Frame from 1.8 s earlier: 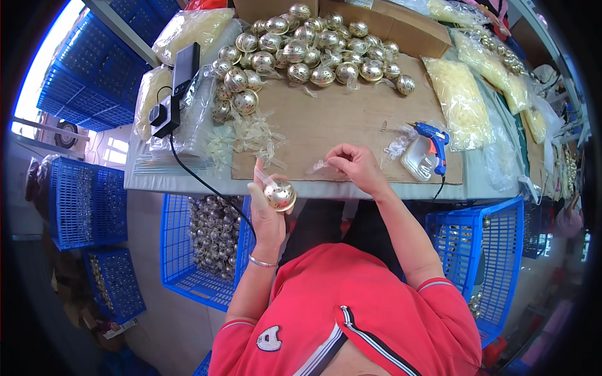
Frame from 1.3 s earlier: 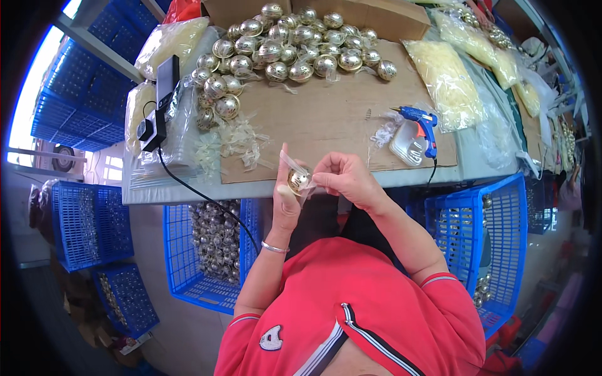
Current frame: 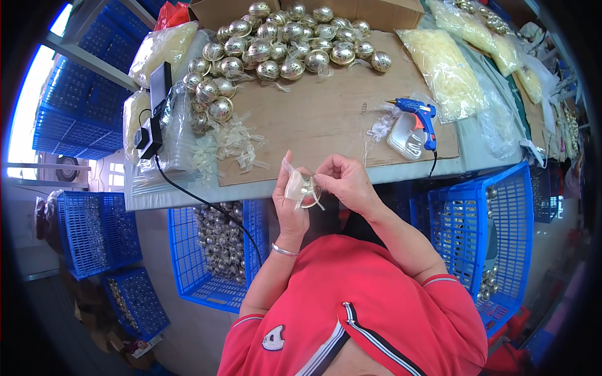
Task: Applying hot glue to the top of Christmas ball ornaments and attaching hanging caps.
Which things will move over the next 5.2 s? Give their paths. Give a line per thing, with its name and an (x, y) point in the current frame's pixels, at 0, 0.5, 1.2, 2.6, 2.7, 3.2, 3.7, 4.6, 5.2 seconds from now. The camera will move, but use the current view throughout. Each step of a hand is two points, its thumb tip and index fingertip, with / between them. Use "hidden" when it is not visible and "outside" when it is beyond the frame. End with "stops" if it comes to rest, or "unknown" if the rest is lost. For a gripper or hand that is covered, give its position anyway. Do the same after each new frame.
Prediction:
gold ball ornament: (306, 191) (203, 243) hidden hidden hidden hidden hidden hidden hidden
gold ball ornament: (207, 91) (207, 91) (217, 89) (329, 202) (329, 202) (331, 198) (328, 195) (300, 188) (297, 185)
blue hot glue gun: (420, 114) (420, 114) (420, 114) (420, 114) (420, 114) (420, 114) (420, 114) (389, 155) (350, 188)
sheer ribbon bow: (309, 190) (196, 242) hidden hidden hidden hidden hidden hidden hidden
left hand: (294, 175)/(287, 153) (178, 245)/(191, 227) (201, 225)/(204, 206) (325, 197)/(328, 182) (327, 201)/(329, 183) (323, 192)/(304, 162) (335, 188)/(306, 159) (262, 179)/(268, 153) (262, 175)/(271, 150)
right hand: (315, 178)/(318, 176) (285, 145)/(289, 144) (213, 101)/(220, 71) (356, 182)/(356, 178) (355, 180)/(355, 177) (346, 197)/(351, 181) (345, 195)/(348, 187) (386, 187)/(373, 171) (343, 208)/(341, 195)

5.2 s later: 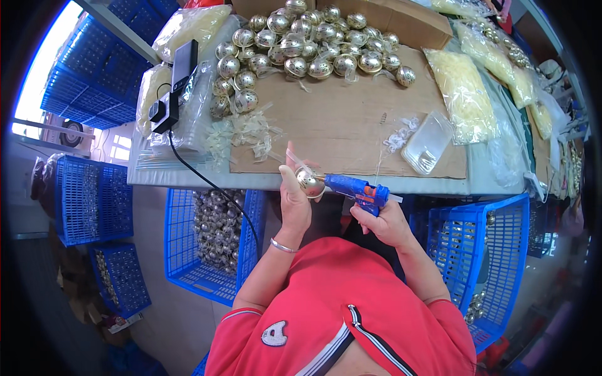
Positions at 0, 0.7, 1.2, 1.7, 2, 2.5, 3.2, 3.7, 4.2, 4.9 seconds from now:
gold ball ornament: (310, 182) (289, 182) (261, 201) (257, 203) (264, 203) (261, 203) (296, 153) (263, 140) (312, 158) (322, 172)
blue hot glue gun: (362, 193) (418, 149) (438, 130) stops
sheer ribbon bow: hidden hidden hidden hidden hidden (303, 148) (324, 136) (331, 137) (329, 181) (331, 169)
left hand: (279, 167)/(289, 144) (251, 171)/(265, 146) (223, 194)/(237, 169) (220, 197)/(234, 173) (227, 196)/(241, 172) (227, 194)/(240, 173) (284, 129)/(286, 114) (232, 124)/(236, 102) (281, 136)/(295, 117) (323, 163)/(306, 129)
right hand: (353, 211)/(352, 198) (416, 165)/(413, 155) (356, 141)/(359, 138) (320, 149)/(324, 146) (312, 146)/(317, 141) (316, 155)/(320, 149) (331, 137)/(332, 137) (335, 132)/(339, 132) (342, 172)/(343, 172) (338, 167)/(343, 168)

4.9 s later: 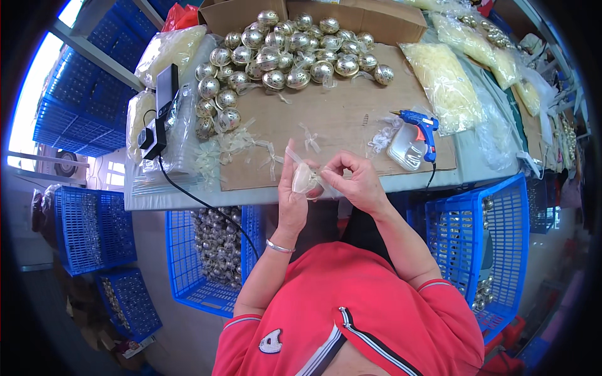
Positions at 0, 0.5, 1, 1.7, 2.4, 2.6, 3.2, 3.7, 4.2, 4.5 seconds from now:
gold ball ornament: (229, 118) (229, 118) (229, 118) (229, 118) (249, 130) (256, 134) (283, 149) (302, 178) (317, 206) (317, 195)
left hand: (309, 174)/(288, 142) (302, 179)/(286, 151) (154, 212)/(160, 201) (183, 158)/(175, 142) (253, 115)/(240, 104) (248, 94)/(235, 80) (271, 135)/(279, 125) (292, 168)/(300, 158) (305, 193)/(318, 181) (306, 190)/(313, 178)

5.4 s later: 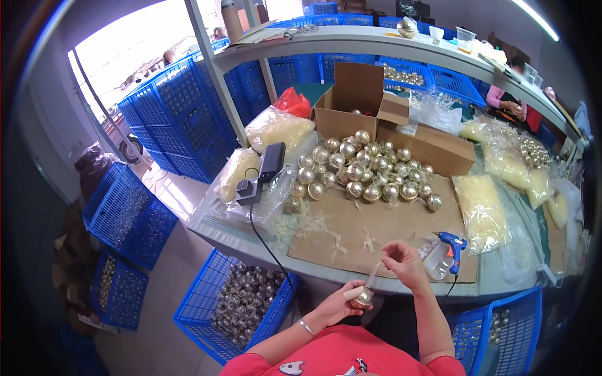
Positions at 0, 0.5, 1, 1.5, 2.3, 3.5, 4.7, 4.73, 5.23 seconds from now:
gold ball ornament: (362, 296) (364, 276) (368, 278) (370, 278) (348, 268) (344, 265) (329, 274) (329, 273) (354, 268)
blue hot glue gun: (453, 244) (453, 244) (453, 244) (453, 244) (448, 267) (412, 266) (451, 237) stops
sheer ribbon bow: (368, 242) (368, 242) (368, 242) (368, 242) (368, 242) (368, 242) (368, 242) (368, 242) (352, 275)
left hand: (359, 286)/(365, 285) (353, 275)/(355, 269) (362, 277)/(357, 254) (370, 272)/(355, 249) (328, 250)/(339, 239) (322, 246)/(335, 237) (307, 255)/(318, 245) (308, 255)/(318, 245) (338, 248)/(350, 240)
right hand: (383, 257)/(384, 251) (385, 261)/(387, 249) (378, 280)/(381, 268) (387, 278)/(391, 270) (428, 279)/(430, 267) (408, 283)/(409, 273) (366, 249)/(366, 245) (366, 250)/(366, 246) (359, 279)/(355, 279)

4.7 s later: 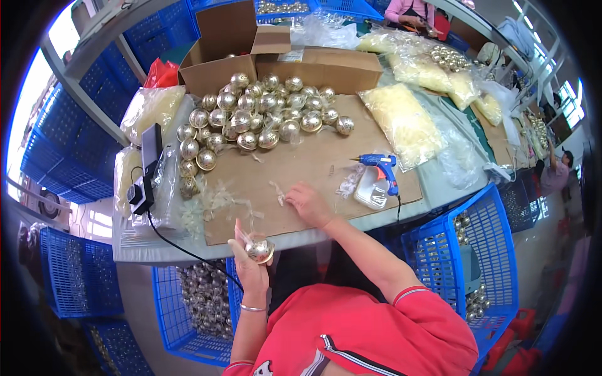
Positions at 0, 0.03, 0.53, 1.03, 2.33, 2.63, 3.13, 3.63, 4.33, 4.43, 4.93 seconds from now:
gold ball ornament: (260, 250) (259, 249) (283, 234) (291, 238) hidden hidden hidden hidden hidden hidden hidden
gold ball ornament: (189, 149) (189, 149) (189, 149) (189, 149) (189, 149) (189, 149) (187, 130) (222, 159) (264, 229) (263, 228) (267, 235)
sheer ribbon bow: (279, 194) (279, 194) (284, 247) (295, 233) hidden hidden hidden hidden hidden hidden hidden
left hand: (227, 240)/(236, 220) (227, 240)/(236, 220) (255, 220)/(267, 201) (294, 228)/(278, 204) (157, 312)/(161, 296) (171, 220)/(167, 206) (189, 151)/(201, 129) (212, 165)/(215, 150) (252, 229)/(260, 211) (250, 231)/(260, 213) (255, 237)/(263, 218)
right hand: (290, 203)/(288, 198) (289, 203)/(288, 199) (293, 246)/(290, 247) (304, 230)/(303, 231) (295, 231)/(295, 231) (313, 212)/(314, 210) (310, 218)/(312, 216) (310, 216)/(311, 211) (294, 227)/(293, 221) (305, 229)/(301, 225) (303, 218)/(302, 217)

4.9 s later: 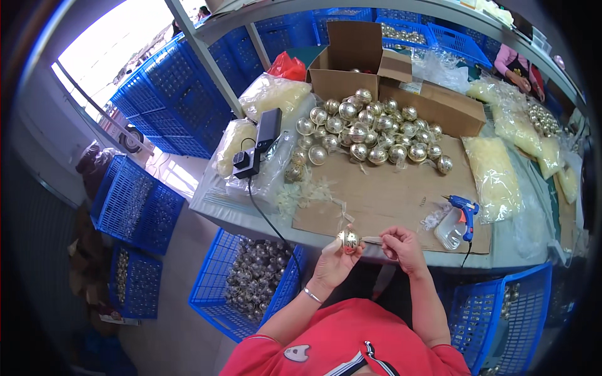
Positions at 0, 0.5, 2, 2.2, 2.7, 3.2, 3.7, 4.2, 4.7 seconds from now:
gold ball ornament: (349, 241) (370, 268) (376, 255) (375, 256) (379, 257) (377, 254) (357, 242) (347, 244) (351, 242)
blue hot glue gun: (466, 208) (466, 208) (466, 208) (466, 208) (466, 208) (466, 208) (463, 209) (488, 223) (400, 258)
left hand: (338, 239)/(349, 226) (366, 259)/(378, 252) (364, 254)/(369, 248) (368, 259)/(374, 251) (373, 259)/(369, 234) (380, 250)/(366, 226) (366, 243)/(347, 211) (350, 235)/(334, 210) (323, 226)/(338, 210)
right hand: (383, 238)/(383, 236) (385, 246)/(383, 242) (392, 241)/(393, 230) (391, 247)/(392, 236) (389, 253)/(392, 243) (385, 259)/(388, 252) (461, 232)/(469, 230) (466, 241)/(475, 231) (386, 274)/(388, 271)

